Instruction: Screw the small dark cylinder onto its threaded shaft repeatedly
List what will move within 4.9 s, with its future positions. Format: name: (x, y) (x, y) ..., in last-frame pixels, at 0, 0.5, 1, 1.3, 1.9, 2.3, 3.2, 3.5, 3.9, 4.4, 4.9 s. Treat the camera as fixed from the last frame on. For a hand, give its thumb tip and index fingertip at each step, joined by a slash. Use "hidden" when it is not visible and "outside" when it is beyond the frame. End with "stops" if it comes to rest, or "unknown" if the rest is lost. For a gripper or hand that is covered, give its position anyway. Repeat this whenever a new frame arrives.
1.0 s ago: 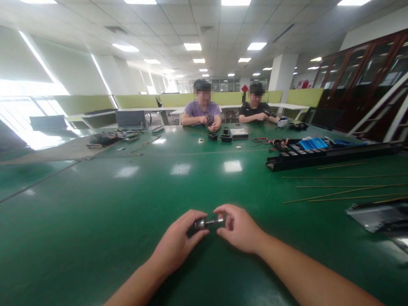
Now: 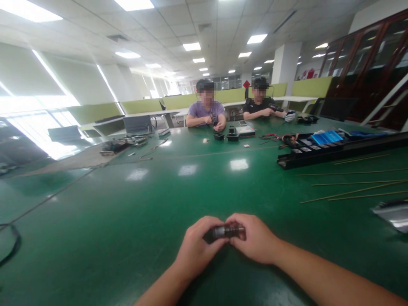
left hand: (224, 238)/(224, 228) (223, 238)/(222, 228) (224, 239)/(223, 229) (224, 238)/(224, 228) (225, 238)/(224, 227) (226, 239)/(224, 228) (225, 238)/(224, 228) (223, 237)/(223, 227) (222, 236)/(221, 224) (219, 234)/(219, 222) (217, 231)/(217, 220)
right hand: (234, 240)/(226, 231) (237, 241)/(227, 228) (235, 239)/(227, 232) (233, 238)/(228, 232) (234, 237)/(231, 233) (234, 237)/(233, 234) (235, 236)/(235, 235) (235, 235)/(234, 233) (236, 235)/(236, 234) (236, 232)/(236, 231) (237, 229)/(238, 229)

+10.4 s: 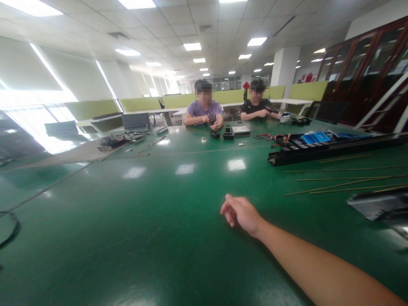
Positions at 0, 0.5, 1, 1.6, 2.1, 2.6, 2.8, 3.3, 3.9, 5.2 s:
dark metal cylinder with threaded shaft: hidden hidden (135, 216) (199, 211) (209, 221) stops
right hand: (226, 193)/(222, 214) (224, 195)/(221, 215) (223, 196)/(221, 215) (219, 225)/(215, 207) (219, 227)/(214, 210) (217, 226)/(212, 219) (218, 227)/(213, 222) (217, 228)/(213, 224) (218, 227)/(214, 225) (217, 223)/(217, 223)

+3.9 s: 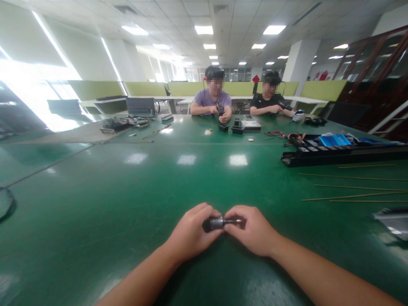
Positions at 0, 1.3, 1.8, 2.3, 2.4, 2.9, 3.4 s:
dark metal cylinder with threaded shaft: (221, 223) (219, 221) (218, 220) (217, 219) (217, 219) (214, 216) (213, 214)
left hand: (219, 228)/(220, 220) (218, 226)/(217, 219) (218, 225)/(217, 218) (216, 224)/(215, 218) (215, 223)/(215, 217) (212, 220)/(213, 215) (211, 218)/(212, 213)
right hand: (228, 227)/(224, 225) (227, 223)/(227, 222) (228, 223)/(228, 222) (228, 223)/(229, 221) (228, 222)/(229, 221) (229, 219)/(230, 218) (230, 217)/(231, 216)

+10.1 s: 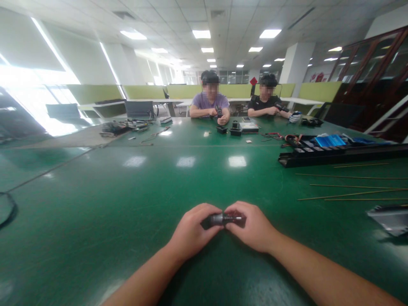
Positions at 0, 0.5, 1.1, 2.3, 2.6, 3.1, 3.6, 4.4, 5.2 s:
left hand: (221, 226)/(223, 217) (222, 225)/(224, 217) (221, 226)/(224, 217) (221, 225)/(223, 215) (221, 224)/(222, 215) (221, 224)/(222, 214) (219, 223)/(221, 213) (218, 221)/(220, 212) (216, 220)/(217, 209)
right hand: (230, 226)/(225, 217) (228, 227)/(225, 221) (227, 225)/(225, 222) (229, 223)/(226, 221) (229, 222)/(227, 221) (229, 222)/(227, 221) (230, 220)/(228, 219) (232, 218)/(230, 217) (233, 216)/(233, 215)

